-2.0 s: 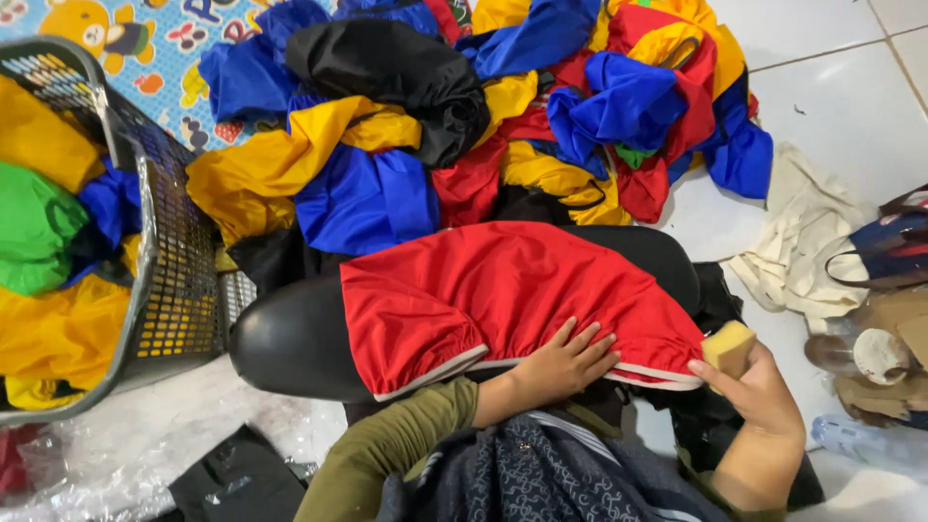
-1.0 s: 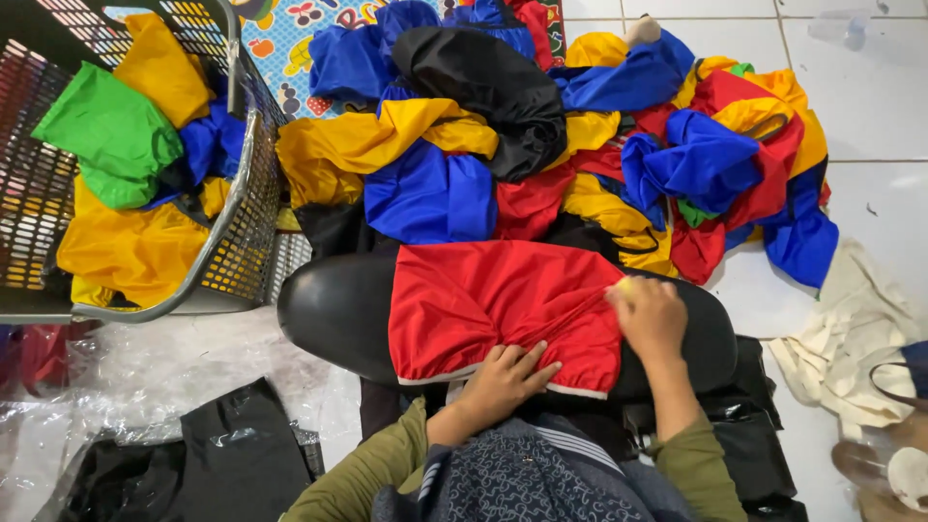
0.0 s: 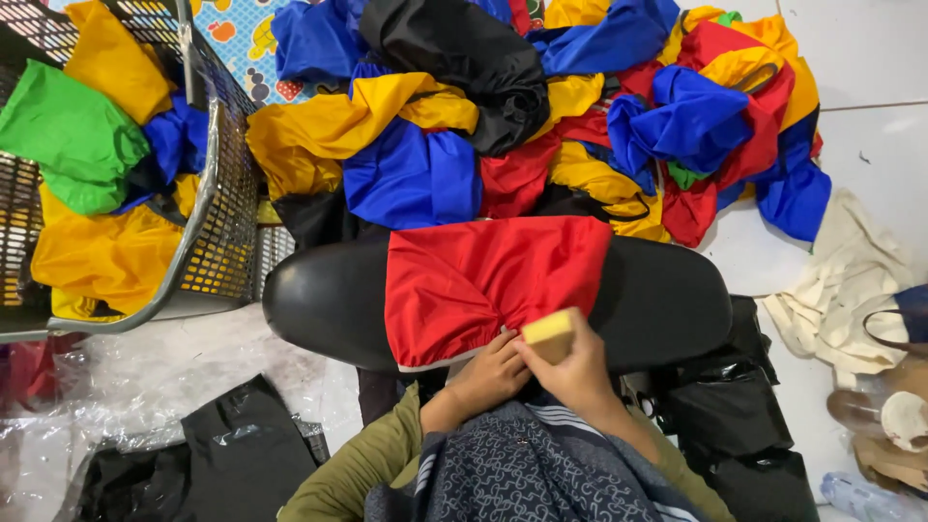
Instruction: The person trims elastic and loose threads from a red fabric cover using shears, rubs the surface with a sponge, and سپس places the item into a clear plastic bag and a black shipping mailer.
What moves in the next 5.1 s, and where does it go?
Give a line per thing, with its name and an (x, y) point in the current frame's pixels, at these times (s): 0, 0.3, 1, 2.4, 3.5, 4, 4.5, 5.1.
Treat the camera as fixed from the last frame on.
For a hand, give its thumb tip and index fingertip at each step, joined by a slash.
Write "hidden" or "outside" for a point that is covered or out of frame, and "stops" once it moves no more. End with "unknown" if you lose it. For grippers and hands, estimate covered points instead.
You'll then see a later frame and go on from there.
red fabric cover: (490, 284) (477, 284) (467, 288) (424, 297) (510, 305) (523, 311) (542, 299) (545, 265)
yellow sponge: (550, 335) (518, 304) (603, 210) (445, 314) (510, 254) (577, 295) (530, 318) (604, 291)
left hand: (535, 363)/(536, 359) (531, 387)/(517, 377) (481, 359)/(480, 340) (381, 352)/(362, 347) (530, 378)/(541, 374) (537, 318)/(552, 281) (538, 293)/(535, 265) (550, 285)/(525, 272)
right hand: (513, 343)/(551, 325) (494, 316)/(514, 319) (597, 202)/(606, 210) (435, 327)/(461, 316) (498, 270)/(515, 261) (586, 285)/(571, 283) (532, 318)/(551, 315) (600, 286)/(617, 300)

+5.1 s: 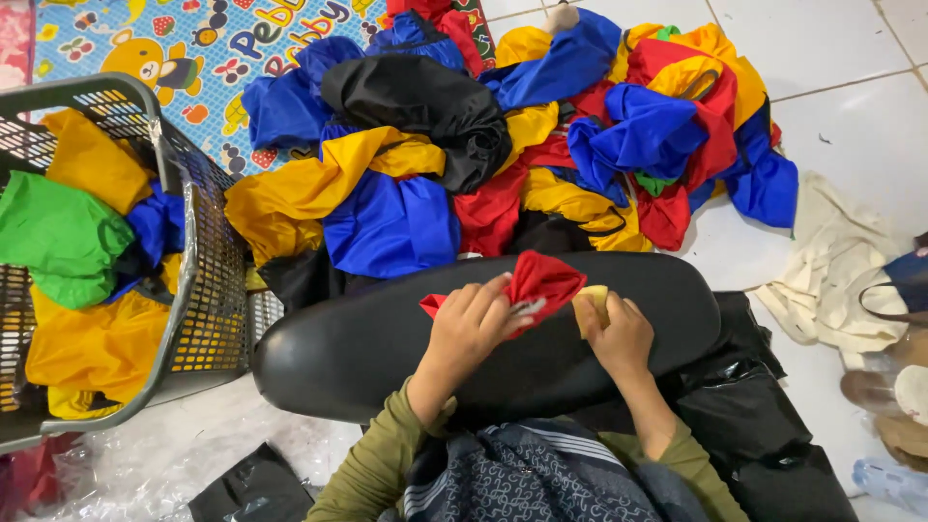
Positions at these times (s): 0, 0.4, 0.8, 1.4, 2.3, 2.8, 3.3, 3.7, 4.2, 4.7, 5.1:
red fabric cover: (522, 294) (504, 355) (491, 354) (495, 354) (517, 398) (494, 340) (504, 326) (498, 329) (500, 331) (502, 331) (511, 329)
yellow sponge: (592, 307) (580, 308) (473, 296) (613, 323) (618, 330) stops
clear plastic bag: hidden hidden hidden hidden hidden hidden hidden hidden (277, 430) (195, 415) (375, 346)
left hand: (530, 314)/(503, 305) (504, 384)/(525, 375) (492, 379)/(509, 375) (492, 375)/(506, 369) (512, 412)/(509, 360) (483, 342)/(464, 329) (317, 395)/(287, 387) (349, 444)/(306, 435) (337, 445)/(324, 434) (178, 442)/(215, 425) (435, 364)/(415, 321)
right hand: (586, 303)/(606, 315) (576, 307)/(581, 306) (463, 311)/(489, 309) (599, 330)/(631, 321) (530, 386)/(539, 322) (513, 318)/(512, 277) (520, 303)/(520, 290) (509, 299)/(505, 290) (511, 300)/(507, 291) (513, 304)/(506, 289) (522, 301)/(522, 289)

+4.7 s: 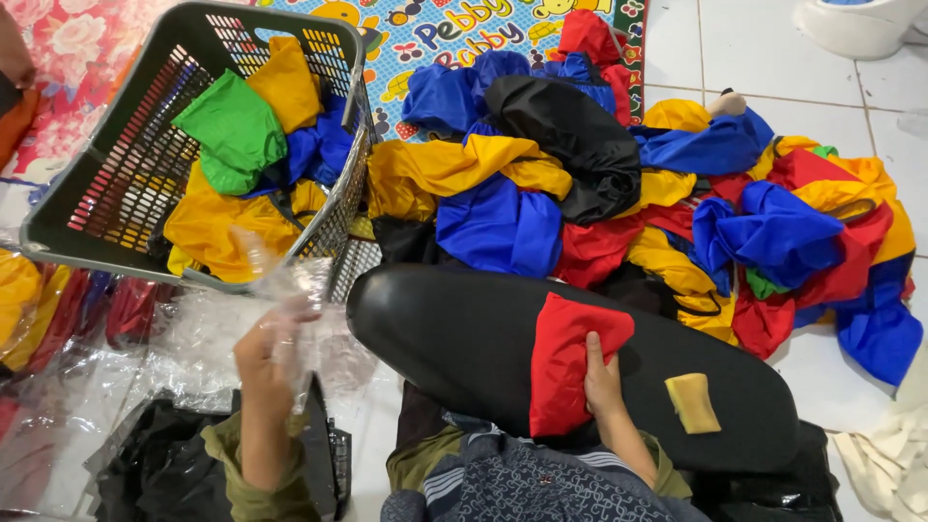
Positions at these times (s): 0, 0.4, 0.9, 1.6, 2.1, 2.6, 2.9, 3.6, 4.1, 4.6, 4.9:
red fabric cover: (571, 360) (579, 362) (630, 385) (584, 395) (597, 395) (651, 414) (663, 415) (591, 408) (568, 409) (549, 363) (553, 361)
clear plastic bag: (302, 312) (459, 321) (465, 320) (462, 331) (452, 293) (490, 268) (495, 320) (497, 307) (512, 309) stops
left hand: (292, 325)/(319, 326) (509, 359)/(507, 314) (513, 353)/(506, 309) (389, 315)/(382, 311) (423, 269)/(422, 248) (516, 354)/(553, 311) (555, 378)/(547, 369) (556, 352)/(555, 339) (569, 373)/(578, 352) (573, 384)/(584, 345) (566, 368)/(582, 337)
right hand: (594, 338)/(588, 323) (603, 339)/(602, 330) (650, 368)/(666, 348) (599, 367)/(617, 348) (613, 367)/(630, 349) (677, 388)/(690, 370) (684, 388)/(709, 372) (605, 382)/(633, 357) (579, 375)/(572, 343) (570, 378)/(586, 359) (559, 420)/(562, 400)

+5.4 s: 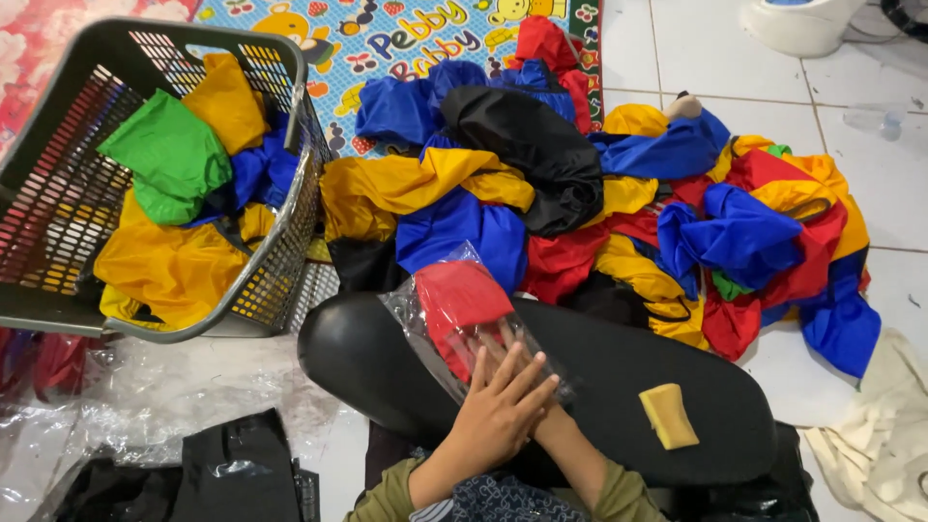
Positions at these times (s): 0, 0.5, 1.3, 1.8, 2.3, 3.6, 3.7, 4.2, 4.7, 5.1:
red fabric cover: (468, 316) (466, 323) (488, 372) (483, 394) (488, 390) (472, 377) (472, 375) (473, 385) (474, 373) (509, 378)
clear plastic bag: (471, 334) (474, 354) (483, 401) (481, 412) (479, 388) (468, 371) (468, 369) (469, 377) (471, 369) (497, 372)
left hand: (544, 413)/(557, 382) (457, 440)/(490, 417) (456, 471)/(460, 462) (428, 468)/(435, 451) (431, 423)/(434, 425) (488, 393)/(493, 354) (487, 387)/(495, 354) (483, 394)/(473, 343) (483, 390)/(471, 343) (505, 405)/(501, 357)
right hand: (516, 436)/(505, 423) (597, 408)/(591, 387) (543, 466)/(545, 437) (537, 493)/(540, 476) (538, 408)/(533, 415) (466, 386)/(466, 338) (467, 384)/(466, 336) (470, 388)/(475, 336) (482, 377)/(505, 330) (522, 383)/(539, 341)

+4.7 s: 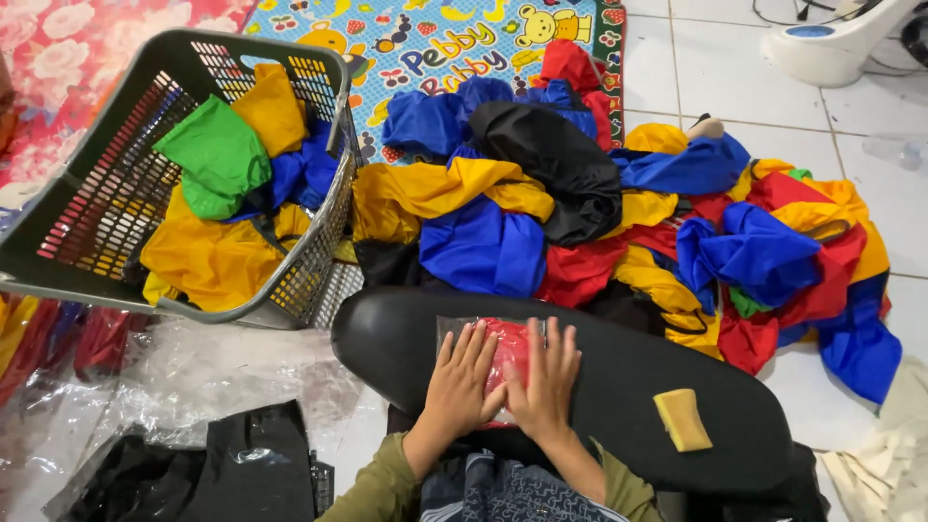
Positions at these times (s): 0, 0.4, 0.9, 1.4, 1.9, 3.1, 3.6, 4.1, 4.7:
red fabric cover: (497, 367) (533, 371) (560, 384) (542, 383) (552, 386) (591, 387) (576, 395) (580, 396) (703, 420)
clear plastic bag: (494, 362) (521, 364) (549, 377) (541, 372) (544, 380) (589, 382) (573, 395) (575, 395) (694, 417)
black shipping mailer: (257, 467) (257, 467) (257, 467) (257, 467) (257, 467) (257, 467) (259, 487) (180, 420) (483, 363)
left hand: (506, 384)/(496, 337) (529, 395)/(527, 348) (533, 395)/(537, 365) (547, 413)/(548, 365) (545, 409)/(537, 362) (310, 482)/(249, 482) (257, 504)/outside (189, 426)/(174, 447) (487, 437)/(477, 378)
right hand: (505, 371)/(528, 327) (545, 377)/(561, 339) (544, 427)/(544, 401) (523, 393)/(544, 348) (563, 401)/(592, 364) (602, 416)/(605, 384) (583, 419)/(588, 387) (586, 415)/(588, 383) (699, 443)/(747, 422)

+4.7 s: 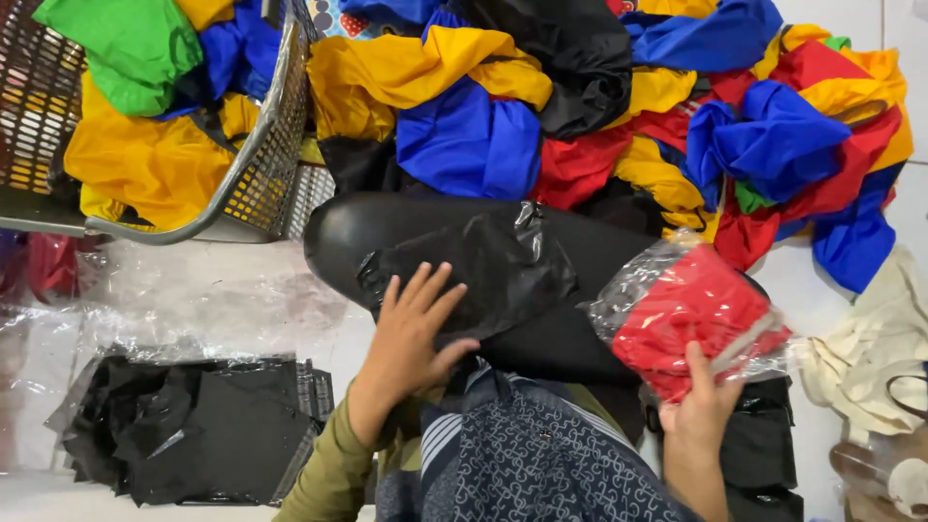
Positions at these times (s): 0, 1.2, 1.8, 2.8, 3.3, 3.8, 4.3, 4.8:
red fabric cover: (696, 322) (731, 334) (696, 323) (592, 324) (570, 323) (548, 350) (543, 356) (539, 338)
clear plastic bag: (687, 319) (722, 329) (686, 319) (592, 326) (570, 326) (547, 351) (542, 359) (539, 338)
black shipping mailer: (471, 276) (430, 143) (455, 297) (462, 265) (457, 259) (456, 256) (489, 234) (480, 228)
left hand: (477, 345)/(465, 287) (431, 198)/(465, 165) (496, 317)/(495, 300) (524, 302)/(533, 286) (536, 274)/(539, 256) (540, 263)/(545, 259) (573, 286)/(582, 265) (506, 329)/(514, 305)
right hand: (690, 344)/(741, 322) (720, 351)/(789, 342) (690, 353)/(745, 325) (610, 317)/(623, 288) (586, 319)/(598, 288) (558, 322)/(547, 295) (566, 321)/(571, 301) (560, 311)/(573, 296)

